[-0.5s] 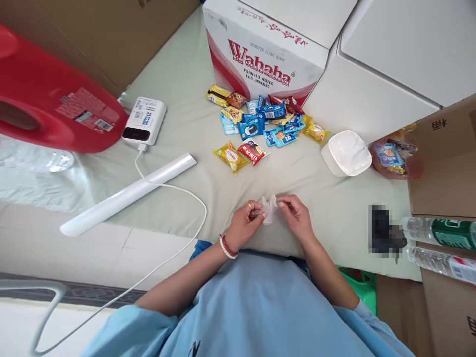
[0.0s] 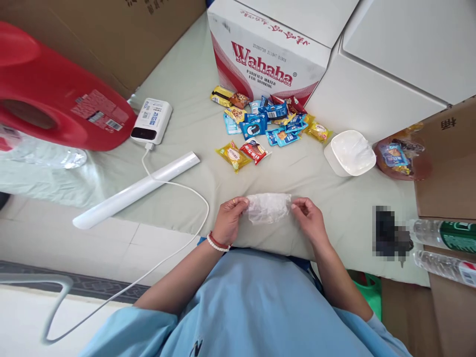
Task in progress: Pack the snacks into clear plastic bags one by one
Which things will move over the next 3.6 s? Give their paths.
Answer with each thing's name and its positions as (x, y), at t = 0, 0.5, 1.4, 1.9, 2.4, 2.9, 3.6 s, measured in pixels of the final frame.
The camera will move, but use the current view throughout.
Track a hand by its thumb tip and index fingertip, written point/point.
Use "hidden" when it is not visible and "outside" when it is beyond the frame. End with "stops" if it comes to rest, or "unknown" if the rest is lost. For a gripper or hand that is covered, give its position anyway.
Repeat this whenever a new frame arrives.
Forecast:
clear plastic bag: (269, 207) (273, 217) (283, 209) (277, 203) (267, 203) (274, 214) (286, 209)
left hand: (250, 199)/(249, 206) (251, 203)/(249, 206) (259, 202)/(252, 204) (247, 197)/(238, 203) (239, 194)/(231, 200) (236, 196)/(228, 201) (257, 202)/(261, 193)
right hand: (291, 205)/(292, 203) (290, 206)/(290, 210) (326, 201)/(322, 193) (306, 211)/(309, 191) (295, 213)/(287, 204) (310, 194)/(310, 198) (313, 185)/(313, 187)

